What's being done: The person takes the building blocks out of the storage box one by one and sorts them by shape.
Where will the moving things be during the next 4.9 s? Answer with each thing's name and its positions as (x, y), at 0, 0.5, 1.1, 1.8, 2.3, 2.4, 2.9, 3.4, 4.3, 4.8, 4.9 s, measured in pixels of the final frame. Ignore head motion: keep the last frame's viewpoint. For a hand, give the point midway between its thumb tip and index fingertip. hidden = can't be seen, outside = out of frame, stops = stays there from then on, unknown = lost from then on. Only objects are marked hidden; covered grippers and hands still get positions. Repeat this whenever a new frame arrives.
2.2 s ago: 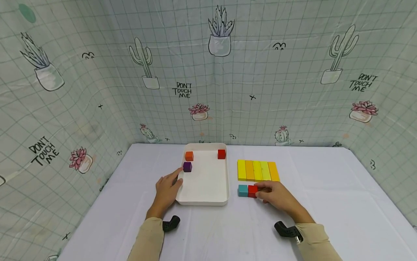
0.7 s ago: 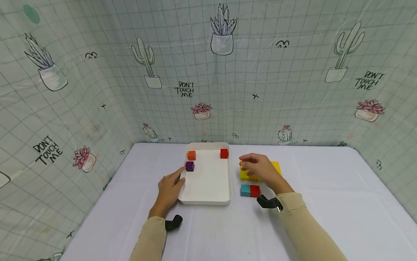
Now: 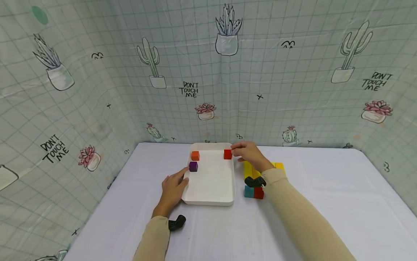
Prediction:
red cube: (227, 154) (227, 154) (227, 154) (227, 155) (225, 154) (224, 153) (220, 150) (223, 151) (230, 153) (237, 156) (238, 156)
right hand: (233, 149) (228, 149) (227, 150) (227, 152) (226, 151) (225, 149) (222, 146) (225, 147) (232, 149) (239, 152) (240, 152)

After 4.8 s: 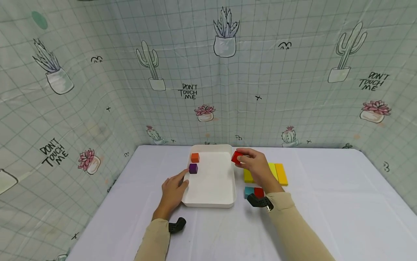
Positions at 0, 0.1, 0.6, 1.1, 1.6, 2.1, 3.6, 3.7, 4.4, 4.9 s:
red cube: (237, 157) (237, 157) (242, 161) (248, 163) (253, 164) (260, 167) (270, 186) (271, 188) (269, 194) (268, 193)
right hand: (238, 153) (240, 153) (244, 154) (250, 158) (255, 160) (261, 163) (272, 180) (272, 181) (270, 188) (269, 190)

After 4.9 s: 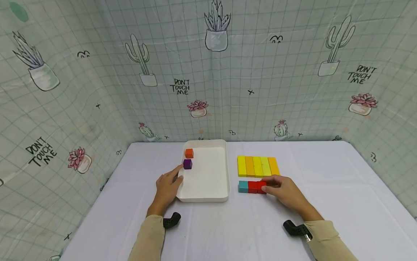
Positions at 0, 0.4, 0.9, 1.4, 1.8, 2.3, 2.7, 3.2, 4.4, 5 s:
right hand: (262, 183) (262, 183) (261, 184) (261, 183) (263, 179) (256, 162) (239, 155) (225, 150) (200, 156) (194, 159)

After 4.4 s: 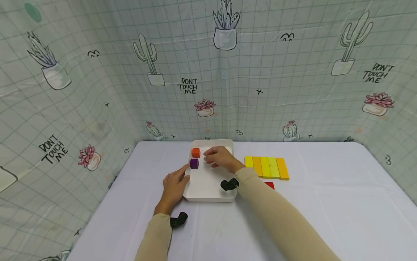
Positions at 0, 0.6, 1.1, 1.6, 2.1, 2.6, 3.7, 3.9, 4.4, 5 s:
purple cube: (194, 164) (194, 164) (194, 164) (194, 164) (195, 164) (200, 158) (213, 158) (216, 159) (220, 161) (232, 162)
right hand: (206, 156) (201, 159) (198, 161) (198, 163) (199, 161) (203, 156) (216, 155) (219, 155) (223, 157) (235, 158)

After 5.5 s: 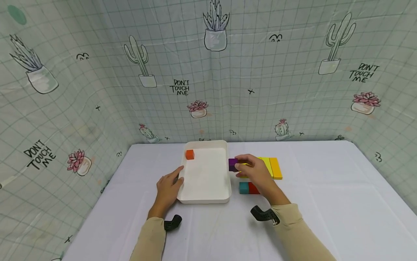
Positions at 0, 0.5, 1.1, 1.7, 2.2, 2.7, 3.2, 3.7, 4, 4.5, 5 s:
purple cube: (233, 165) (245, 168) (258, 170) (265, 171) (270, 176) (273, 182) (273, 187) stops
right hand: (236, 160) (249, 164) (260, 165) (268, 166) (273, 171) (276, 178) (274, 183) stops

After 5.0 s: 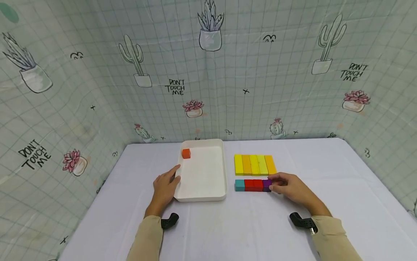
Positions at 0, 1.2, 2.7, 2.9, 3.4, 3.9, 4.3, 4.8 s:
right hand: (268, 181) (245, 155) (209, 146) (206, 147) (202, 149) (197, 150) stops

